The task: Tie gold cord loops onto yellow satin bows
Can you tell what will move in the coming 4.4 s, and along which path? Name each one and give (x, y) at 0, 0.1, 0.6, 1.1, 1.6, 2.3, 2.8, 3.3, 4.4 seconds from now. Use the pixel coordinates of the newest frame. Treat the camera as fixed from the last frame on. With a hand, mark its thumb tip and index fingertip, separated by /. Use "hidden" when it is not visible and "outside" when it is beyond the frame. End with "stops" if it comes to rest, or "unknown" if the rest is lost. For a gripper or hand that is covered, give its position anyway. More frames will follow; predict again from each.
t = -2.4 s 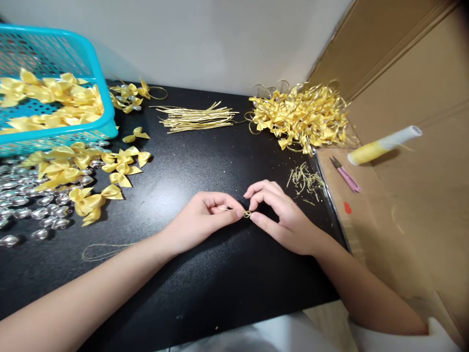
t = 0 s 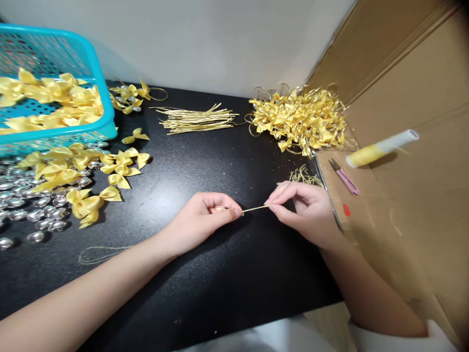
pink thread snips: (344, 177) (344, 177) (344, 177) (344, 177) (343, 175) (298, 207) (267, 213) (265, 213) (348, 178)
right hand: (269, 206)/(278, 209) (271, 204)/(278, 204) (281, 202)/(278, 205) (346, 190)/(350, 184) (342, 181)/(344, 177) (303, 206)/(296, 209) (268, 214)/(274, 217) (265, 213)/(273, 217) (285, 241)/(275, 211)

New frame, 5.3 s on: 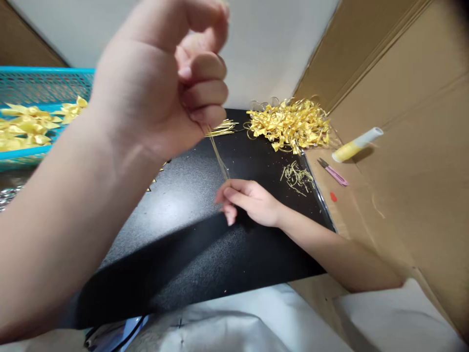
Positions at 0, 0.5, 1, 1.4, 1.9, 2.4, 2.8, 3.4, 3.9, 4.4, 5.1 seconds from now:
doubled length of yellow thread: (218, 156) (199, 172) (251, 208) (296, 208) (459, 309) (420, 278) (397, 238) (356, 256) (363, 246) (369, 238) (370, 239)
right hand: (217, 191)/(214, 205) (263, 206)/(253, 215) (296, 198)/(284, 191) (315, 203)/(297, 192) outside (452, 266)/(455, 252) (434, 247)/(381, 203) (403, 256)/(408, 260) (387, 249)/(379, 246) (377, 204)/(380, 207) (379, 201)/(386, 202)

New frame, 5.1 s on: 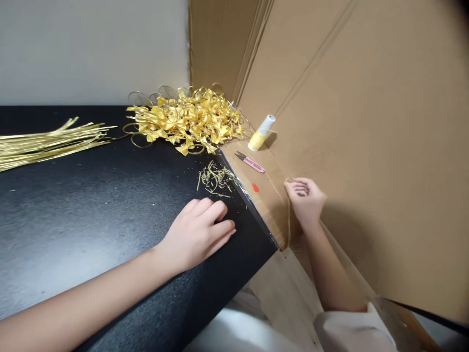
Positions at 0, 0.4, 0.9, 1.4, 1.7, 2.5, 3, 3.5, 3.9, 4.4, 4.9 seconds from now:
red needle threader: (256, 188) (256, 188) (256, 188) (256, 188) (256, 188) (195, 204) (113, 226) (115, 230) (109, 232) (102, 236) (117, 232)
doubled length of yellow thread: (289, 217) (289, 228) (264, 214) stops
sewing needle: hidden hidden (132, 241) hidden hidden (93, 263) (92, 239) (88, 249) (87, 247) (90, 247) (99, 258)
left hand: (231, 227)/(228, 228) (196, 238)/(199, 236) (123, 247)/(131, 250) (79, 252)/(92, 244) (47, 265)/(74, 249) (87, 273)/(94, 277) (89, 255)/(106, 235) (84, 260)/(99, 240) (86, 261)/(99, 240) (87, 260)/(101, 239) (102, 263)/(96, 239)
right hand: (288, 182)/(293, 181) (274, 172)/(274, 178) (130, 237)/(133, 246) (257, 132)/(281, 113) (252, 157)/(255, 155) (264, 187)/(263, 190) (117, 226)/(117, 226) (121, 230)/(117, 232) (119, 232)/(113, 234) (112, 234)/(107, 235) (110, 235)/(102, 241)

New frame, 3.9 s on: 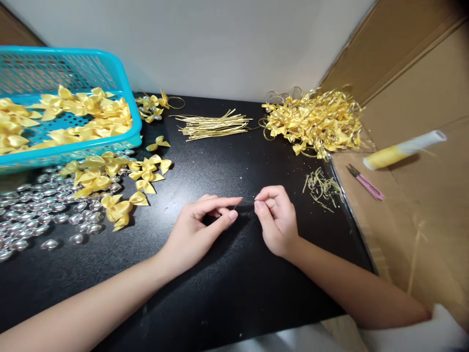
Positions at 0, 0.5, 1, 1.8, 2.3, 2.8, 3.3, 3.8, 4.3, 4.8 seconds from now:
spool of yellow thread: (403, 151) (403, 151) (403, 151) (403, 151) (403, 151) (350, 153) (253, 155) (248, 165) (241, 142) (214, 173)
sewing needle: (237, 204) (239, 205) (240, 216) hidden hidden hidden hidden hidden hidden hidden
left hand: (236, 214)/(244, 202) (237, 214)/(244, 202) (243, 220)/(238, 200) (238, 218)/(236, 209) (235, 217)/(235, 211) (267, 203)/(262, 170) (250, 188)/(231, 181) (234, 180)/(227, 163) (228, 142)/(211, 153) (207, 160)/(189, 174)
right hand: (257, 203)/(257, 203) (254, 203)/(254, 202) (248, 201)/(243, 204) (289, 171)/(285, 165) (397, 141)/(408, 134) unknown

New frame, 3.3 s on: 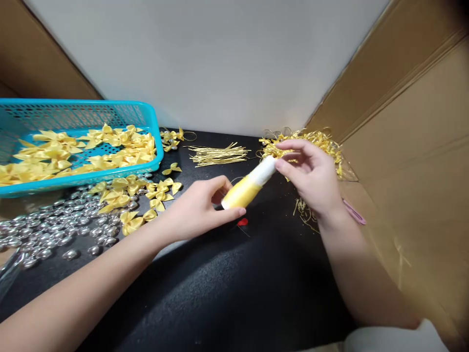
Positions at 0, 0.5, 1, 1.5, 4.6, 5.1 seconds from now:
spool of yellow thread: (248, 185) (244, 192) (240, 174) (218, 196) hidden (166, 108)
long single strand of yellow thread: hidden hidden hidden (262, 183) (261, 182) (264, 200)
left hand: (246, 210)/(231, 203) (234, 203)/(229, 189) (231, 174)/(217, 181) (213, 186)/(197, 196) unknown
right hand: (273, 163)/(276, 152) (251, 192)/(246, 191) (267, 190)/(268, 194) (296, 158)/(296, 162) (300, 183)/(311, 190) (299, 169)/(294, 174)

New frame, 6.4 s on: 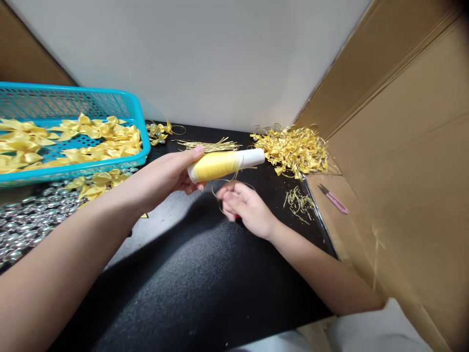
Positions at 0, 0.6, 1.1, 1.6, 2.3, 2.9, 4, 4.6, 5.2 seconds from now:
pink thread snips: (333, 199) (333, 199) (331, 193) (329, 193) (242, 160) (299, 137) hidden (328, 195) (338, 210)
spool of yellow thread: (226, 163) (165, 106) (164, 103) (162, 100) (204, 147) (212, 151) hidden (359, 184) (359, 184)
long single strand of yellow thread: (229, 188) (255, 200) (262, 198) (262, 198) (262, 198) (262, 198) (262, 198) (259, 196) (185, 182)
left hand: (206, 146)/(209, 167) (134, 100)/(149, 112) unknown
right hand: (222, 198)/(223, 199) (285, 205)/(283, 206) (321, 200)/(326, 195) (328, 195)/(331, 199) (243, 163)/(244, 168) (268, 149)/(279, 163) unknown

